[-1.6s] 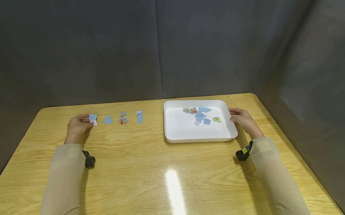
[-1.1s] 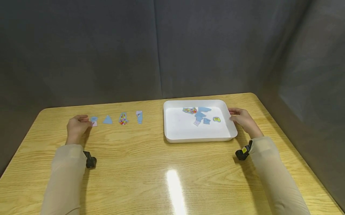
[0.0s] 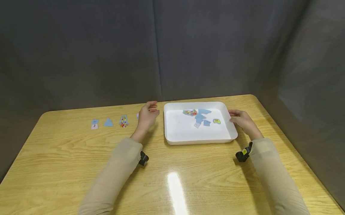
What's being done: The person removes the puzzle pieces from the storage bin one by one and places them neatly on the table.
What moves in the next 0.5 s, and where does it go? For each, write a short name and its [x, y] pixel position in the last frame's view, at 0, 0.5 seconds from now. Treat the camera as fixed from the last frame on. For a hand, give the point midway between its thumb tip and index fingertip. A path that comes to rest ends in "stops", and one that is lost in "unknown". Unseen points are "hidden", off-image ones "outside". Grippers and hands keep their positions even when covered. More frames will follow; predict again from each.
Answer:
left hand: [160, 107] [182, 112]

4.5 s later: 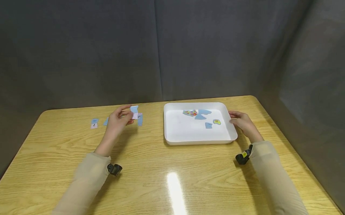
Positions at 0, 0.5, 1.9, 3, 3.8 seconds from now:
plain blue and pink puzzle piece: [134, 112] [101, 112] [80, 126] hidden [80, 127]
left hand: [135, 109] [103, 110] [84, 125] [99, 111] [167, 114]

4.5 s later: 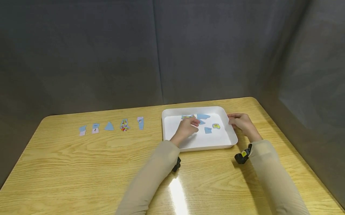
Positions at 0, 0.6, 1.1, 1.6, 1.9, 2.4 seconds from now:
small blue square puzzle piece: [208, 130] [208, 130] [208, 130] [208, 130] [208, 125] [198, 121]
left hand: [198, 125] [203, 127] [205, 129] [204, 127] [206, 123] [197, 118]

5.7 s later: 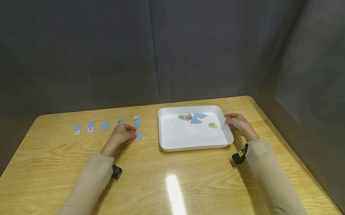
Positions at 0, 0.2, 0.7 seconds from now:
left hand: [139, 131] [140, 129] [158, 119]

